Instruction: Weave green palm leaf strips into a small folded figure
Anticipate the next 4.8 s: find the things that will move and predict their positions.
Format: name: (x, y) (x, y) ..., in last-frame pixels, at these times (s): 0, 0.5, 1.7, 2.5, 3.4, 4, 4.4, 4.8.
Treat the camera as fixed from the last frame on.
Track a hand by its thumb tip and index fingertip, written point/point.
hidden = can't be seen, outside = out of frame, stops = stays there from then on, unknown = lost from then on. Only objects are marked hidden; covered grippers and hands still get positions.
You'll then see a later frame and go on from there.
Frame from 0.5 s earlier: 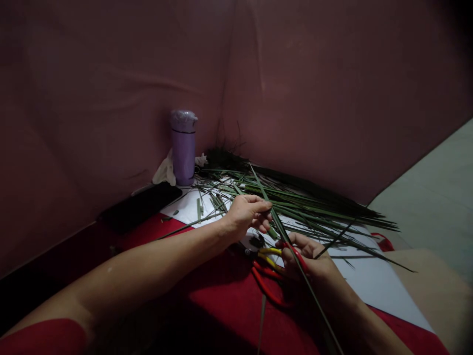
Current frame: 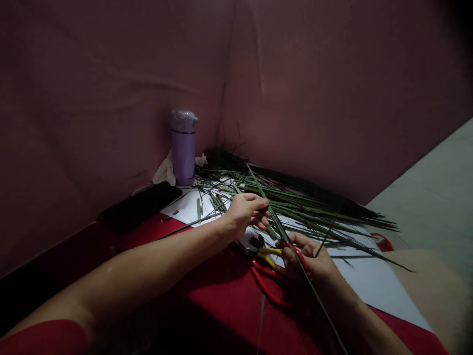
long green palm leaf strip: (285, 237) (285, 237) (285, 237) (288, 236) (287, 226) (284, 226) (285, 225) (297, 231)
small red scissors: (294, 251) (293, 251) (295, 252) (297, 247) (293, 239) (291, 238) (293, 237) (299, 232)
left hand: (269, 201)/(267, 206) (272, 206)/(270, 210) (270, 204)/(268, 209) (274, 204)/(272, 213) (277, 216)/(275, 216) (276, 215)/(272, 218) (276, 216)/(272, 219) (271, 207)/(267, 210)
right hand: (281, 249)/(284, 249) (281, 250)/(285, 249) (283, 247)/(287, 249) (286, 239)/(291, 244) (284, 238)/(288, 240) (282, 239)/(286, 239) (284, 237)/(285, 238) (288, 228)/(291, 229)

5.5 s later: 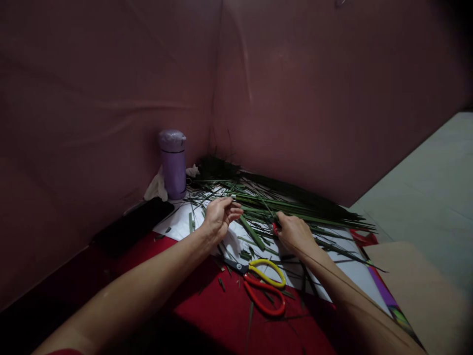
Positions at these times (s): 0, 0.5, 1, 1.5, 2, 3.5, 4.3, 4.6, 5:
long green palm leaf strip: (272, 217) (283, 231) (320, 204) (346, 155) (263, 244) (224, 262) (228, 265) (234, 265) (247, 265)
large red and yellow scissors: (253, 275) (253, 275) (253, 275) (253, 275) (253, 275) (256, 274) (275, 231) (262, 232) (261, 235)
left hand: (234, 199)/(234, 201) (230, 198)/(232, 199) (233, 202)/(234, 203) (229, 197)/(232, 202) (243, 195)/(249, 198) (238, 195)/(240, 195) (245, 202)/(245, 201) (246, 203)/(246, 204) (251, 207)/(248, 209)
right hand: (279, 226)/(277, 225) (278, 235)/(274, 235) (296, 200)/(290, 199) (371, 149)/(359, 139) (256, 216)/(249, 235) (272, 282)/(263, 278) (262, 235)/(267, 216) (250, 228)/(257, 219) (253, 234)/(257, 222)

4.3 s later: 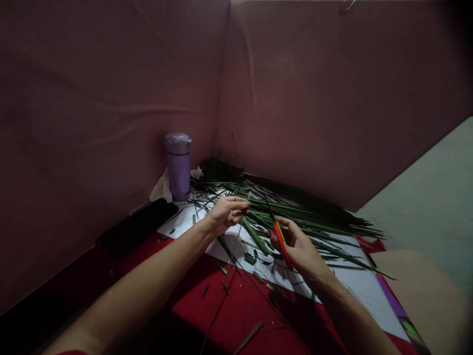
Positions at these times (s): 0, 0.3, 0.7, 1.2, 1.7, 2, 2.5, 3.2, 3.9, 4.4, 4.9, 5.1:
long green palm leaf strip: (232, 268) (238, 268) (251, 268) (257, 272) (260, 274) (260, 274) (259, 275) (268, 279) (271, 280) (272, 280) (274, 274) (274, 274)
large red and yellow scissors: (279, 235) (266, 235) (265, 238) (263, 238) (263, 238) (263, 238) (263, 239) (264, 241) (263, 242) (264, 242) (272, 242) (274, 241)
left hand: (250, 205)/(249, 204) (251, 206)/(250, 206) (255, 210)/(253, 212) (256, 213)/(253, 213) (258, 214)/(253, 214) (255, 212)/(253, 213) (254, 211)/(252, 212) (256, 213)/(252, 213) (256, 214)/(253, 215) stops
right hand: (267, 238)/(272, 220) (255, 231)/(261, 222) (257, 237)/(261, 225) (262, 237)/(262, 225) (261, 239)/(259, 224) (261, 240)/(260, 224) (259, 243)/(259, 227) (261, 243)/(259, 230) (257, 243)/(257, 234) (258, 244)/(259, 239) (262, 239)/(266, 232) (263, 240)/(267, 231)

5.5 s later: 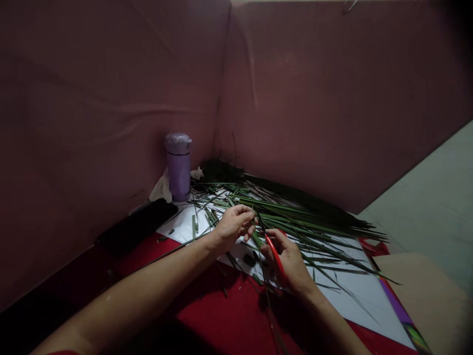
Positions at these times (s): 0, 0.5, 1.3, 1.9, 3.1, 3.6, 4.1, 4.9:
right hand: (259, 246)/(261, 236) (262, 247)/(264, 235) (265, 245)/(266, 234) (267, 244)/(266, 235) (263, 247)/(266, 236) (265, 247)/(265, 235) (265, 247)/(267, 235) (269, 239)/(270, 233)

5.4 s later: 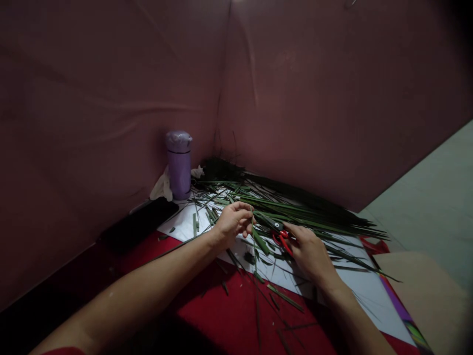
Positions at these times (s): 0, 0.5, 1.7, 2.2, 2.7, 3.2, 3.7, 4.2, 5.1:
long green palm leaf strip: (256, 276) (266, 272) (295, 288) (290, 282) (285, 274) (285, 279) hidden hidden hidden
woven palm leaf figure: hidden hidden hidden hidden (232, 192) (253, 136) (278, 235) (272, 231) (267, 255)
left hand: (255, 214)/(252, 210) (262, 220)/(258, 220) (239, 220)/(244, 216) (242, 215)/(245, 216) (237, 194)/(234, 191) (244, 150)/(244, 149) (261, 246)/(263, 245) (271, 236)/(267, 239) (268, 249)/(264, 250)
right hand: (289, 236)/(282, 224) (263, 237)/(262, 252) (281, 230)/(275, 237) (277, 232)/(272, 238) (276, 231)/(270, 238) (275, 232)/(271, 239) (307, 228)/(287, 228) (282, 232)/(282, 233) (275, 237)/(279, 244)

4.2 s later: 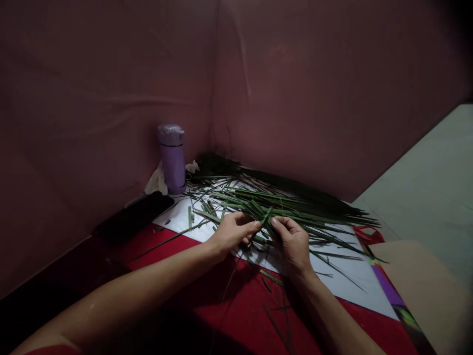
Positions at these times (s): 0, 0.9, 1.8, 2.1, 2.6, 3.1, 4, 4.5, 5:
woven palm leaf figure: (263, 219) (258, 241) (256, 242) (256, 243) (256, 239) (255, 244) (253, 244) (253, 244) (248, 230)
left hand: (261, 223)/(258, 227) (259, 236)/(255, 237) (257, 235)/(256, 236) (259, 233)/(259, 233) (257, 231)/(258, 229) (258, 235)/(257, 232) (258, 237)/(256, 229) (256, 238)/(255, 233) (251, 226)/(249, 222)
right hand: (273, 220)/(273, 221) (265, 224)/(269, 231) (262, 231)/(263, 234) (262, 230)/(271, 235) (263, 228)/(271, 233) (262, 230)/(269, 233) (260, 231)/(269, 234) (259, 231)/(267, 234) (270, 225)/(267, 234)

